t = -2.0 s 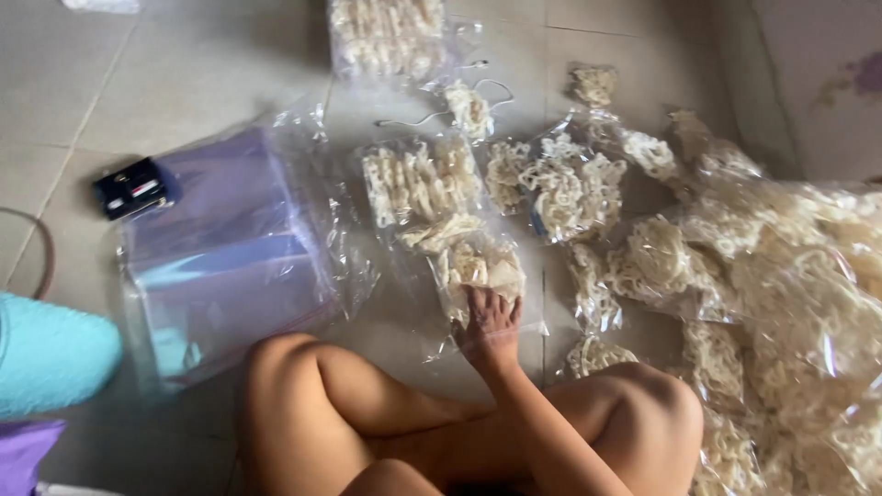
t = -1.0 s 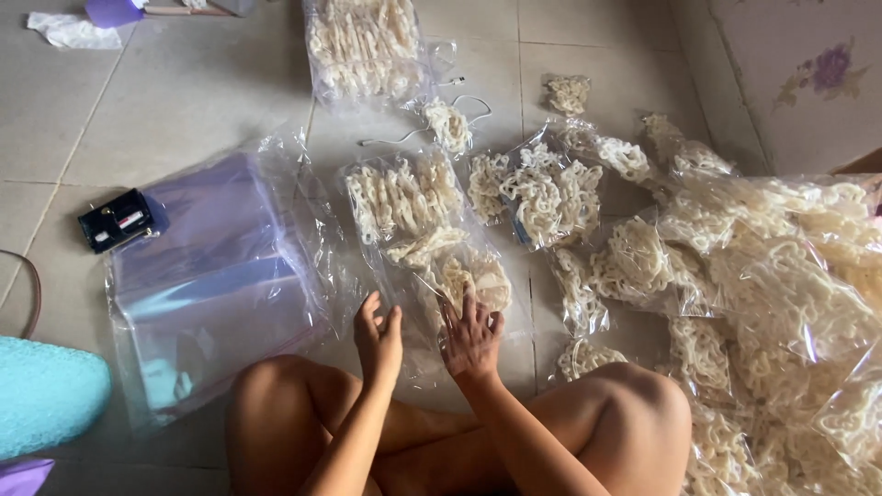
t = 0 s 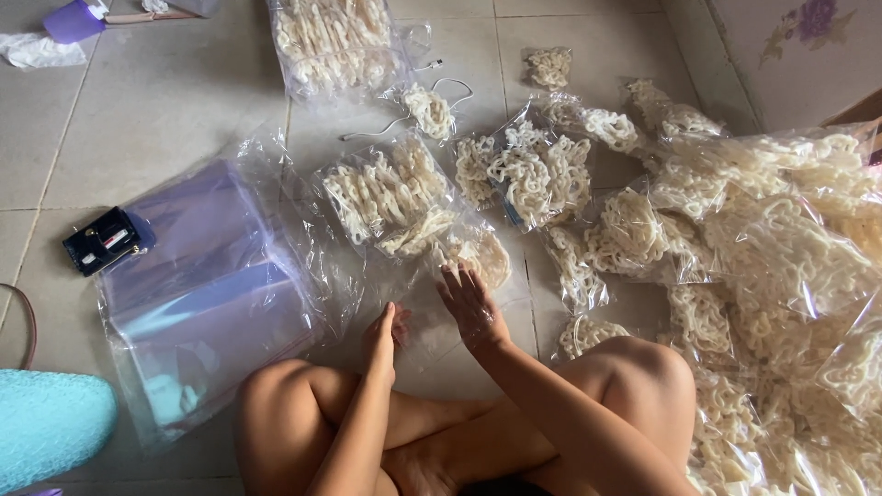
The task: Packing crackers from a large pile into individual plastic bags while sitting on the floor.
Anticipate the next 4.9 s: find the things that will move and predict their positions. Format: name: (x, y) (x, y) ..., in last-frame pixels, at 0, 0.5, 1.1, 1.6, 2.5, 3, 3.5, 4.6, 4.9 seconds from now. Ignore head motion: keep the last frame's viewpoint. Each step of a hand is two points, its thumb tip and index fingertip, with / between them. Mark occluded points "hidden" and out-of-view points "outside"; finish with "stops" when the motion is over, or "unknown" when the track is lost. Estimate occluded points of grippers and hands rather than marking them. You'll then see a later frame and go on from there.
small cracker packet: (627, 229) (627, 229) (627, 229) (624, 226) (617, 224) (616, 224) (618, 223) (486, 275) (476, 310)
left hand: (392, 303)/(401, 307) (387, 312)/(392, 308) (381, 316)/(384, 308) (381, 315)/(384, 305) (381, 316)/(385, 306) (381, 316)/(384, 306) (382, 317)/(385, 307) (424, 338)/(413, 311) (462, 333)/(458, 321)
right hand: (457, 309)/(440, 284) (484, 405)/(473, 378) (552, 298)/(553, 272) (611, 257)/(627, 237) (609, 254)/(626, 238) (612, 250)/(626, 234) (615, 248)/(628, 232) (546, 295)/(528, 289) (533, 318)/(515, 310)

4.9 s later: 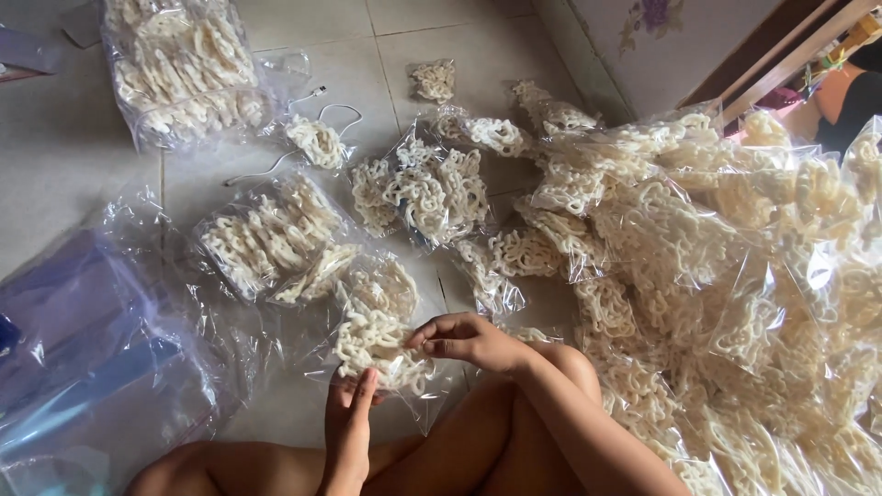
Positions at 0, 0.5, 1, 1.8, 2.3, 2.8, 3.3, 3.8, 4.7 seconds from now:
small cracker packet: (379, 350) (370, 357) (385, 368) (386, 370) (386, 371) (479, 270) (430, 412) (393, 375) (364, 315)
left hand: (369, 377)/(368, 363) (355, 384)/(363, 378) (389, 398)/(385, 375) (393, 402)/(390, 383) (392, 403)/(389, 386) (369, 414)/(349, 388) (354, 390)/(340, 363) (346, 391)/(340, 376) (327, 371)/(342, 380)
right hand: (430, 350)/(413, 344) (425, 334)/(422, 323) (422, 375)/(418, 342) (421, 377)/(416, 341) (422, 376)/(416, 341) (507, 276)/(483, 269) (430, 375)/(437, 381) (405, 364)/(413, 348) (385, 358)/(367, 348)

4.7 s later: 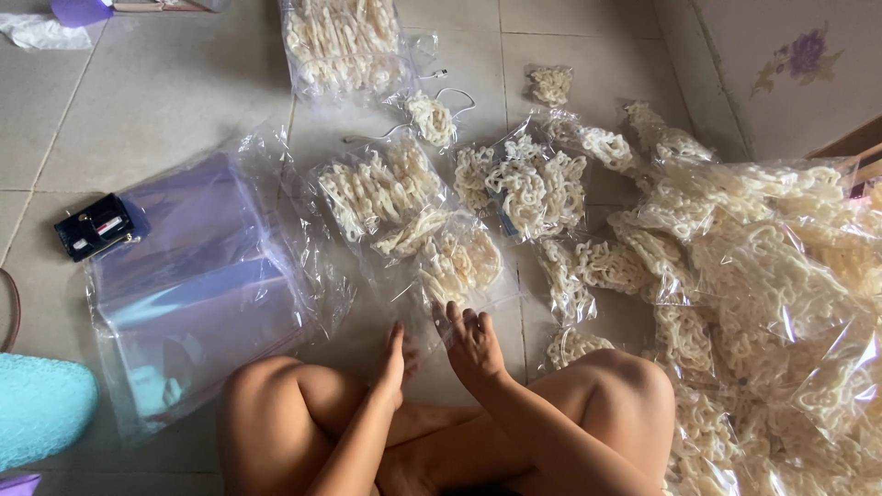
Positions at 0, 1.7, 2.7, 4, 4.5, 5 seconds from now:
small cracker packet: hidden hidden hidden (823, 304) (804, 260) (579, 235)
right hand: (456, 328)/(441, 313) (432, 334)/(426, 304) (438, 351)/(420, 320) (768, 306)/(812, 278) (796, 291)/(836, 281) (594, 267)/(586, 267)

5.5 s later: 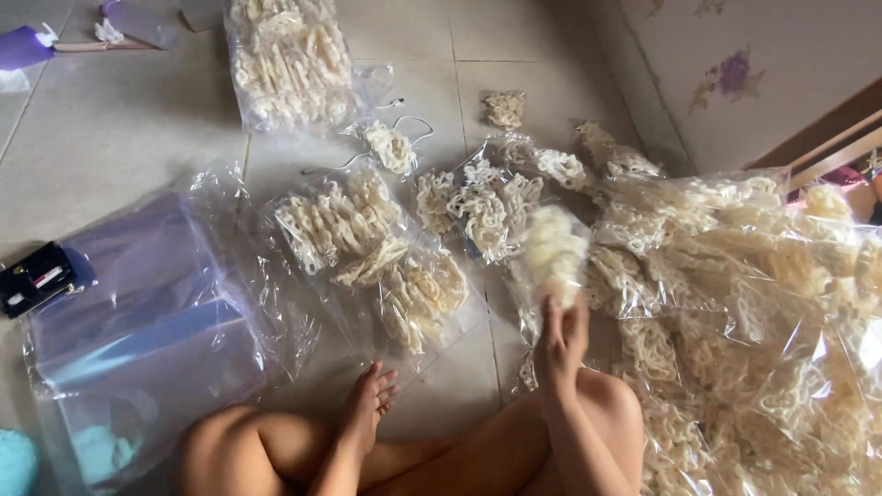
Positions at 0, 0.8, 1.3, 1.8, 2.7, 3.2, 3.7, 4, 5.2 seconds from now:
small cracker packet: (553, 256) (493, 268) (493, 268) (493, 270) (502, 288) (447, 334) (441, 361) (441, 400) (450, 387)
left hand: (375, 369)/(383, 362) (375, 365)/(382, 358) (374, 366)/(382, 359) (375, 367)/(382, 360) (410, 393)/(375, 350) (404, 391)/(389, 374) (402, 384)/(387, 370) (400, 389)/(387, 369) (395, 378)/(387, 374)
right hand: (554, 304)/(557, 292) (507, 307)/(504, 299) (506, 308)/(504, 305) (505, 309)/(502, 304) (530, 330)/(527, 289) (490, 345)/(480, 319) (486, 360)/(471, 338) (481, 380)/(462, 363) (468, 369)/(463, 356)

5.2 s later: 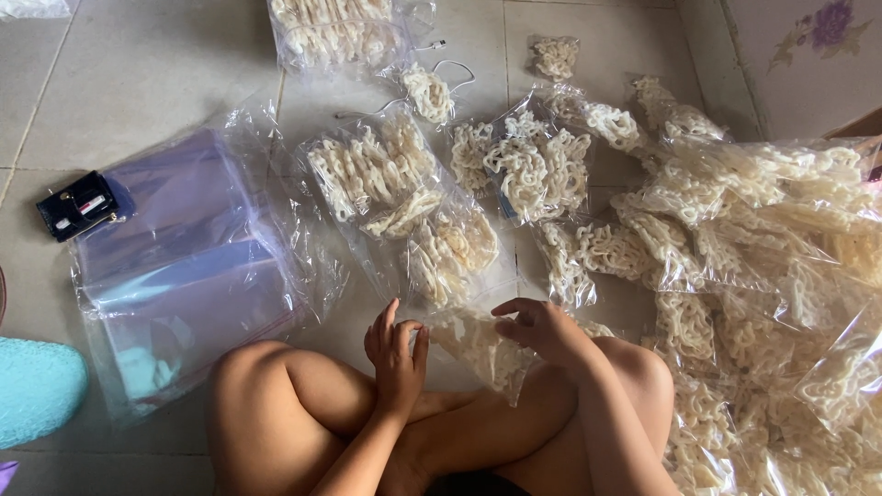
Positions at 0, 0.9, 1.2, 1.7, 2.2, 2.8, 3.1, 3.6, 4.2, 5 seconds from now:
small cracker packet: (482, 347) (457, 323) (438, 295) (428, 285) (425, 280) (426, 278) (424, 276) (417, 266) stops
left hand: (427, 333)/(419, 329) (424, 334)/(414, 337) (422, 332)/(413, 335) (420, 336)/(411, 336) (414, 329)/(391, 306) (396, 319)/(408, 319) (409, 316)/(419, 330) (395, 313)/(398, 313) (419, 324)/(414, 302) (405, 310)/(401, 311)
right hand: (502, 330)/(497, 317) (485, 324)/(488, 307) (458, 342)/(467, 309) (440, 355)/(430, 326) (432, 328)/(425, 316) (440, 325)/(433, 316) (439, 336)/(431, 315) (426, 312)/(416, 297) (427, 316)/(427, 309) (424, 316)/(419, 296)

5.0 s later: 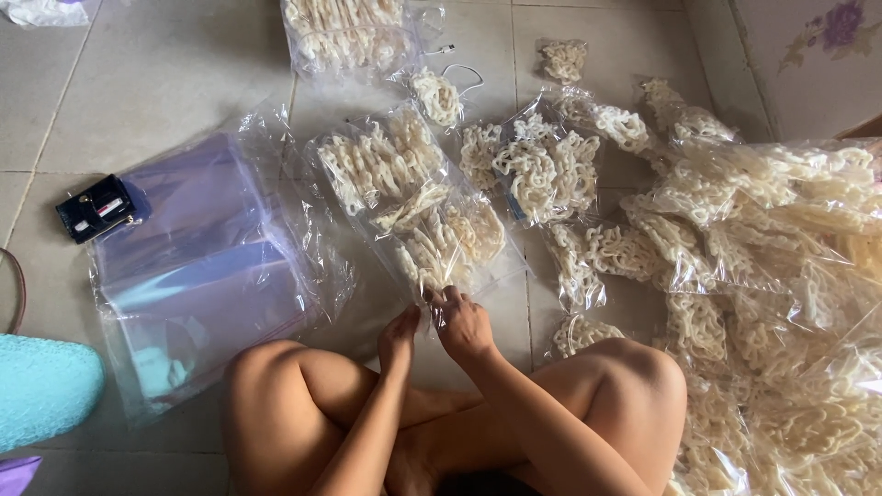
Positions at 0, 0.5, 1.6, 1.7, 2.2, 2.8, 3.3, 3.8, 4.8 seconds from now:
small cracker packet: (693, 259) (693, 259) (718, 269) (721, 264) (608, 265) (430, 283) (470, 299) (494, 349) (462, 321)
left hand: (413, 307)/(409, 308) (409, 312)/(411, 315) (406, 319)/(412, 315) (407, 318)/(413, 314) (411, 320)/(413, 312) (453, 315)/(423, 298) (436, 328)/(418, 297) (441, 329)/(424, 285) (451, 320)/(441, 338)
right hand: (432, 312)/(428, 293) (445, 300)/(432, 279) (663, 302)/(697, 267) (674, 295)/(694, 270) (677, 274)/(660, 280) (464, 358)/(466, 314) (506, 326)/(506, 298) (513, 348)/(497, 332) (467, 332)/(482, 321)

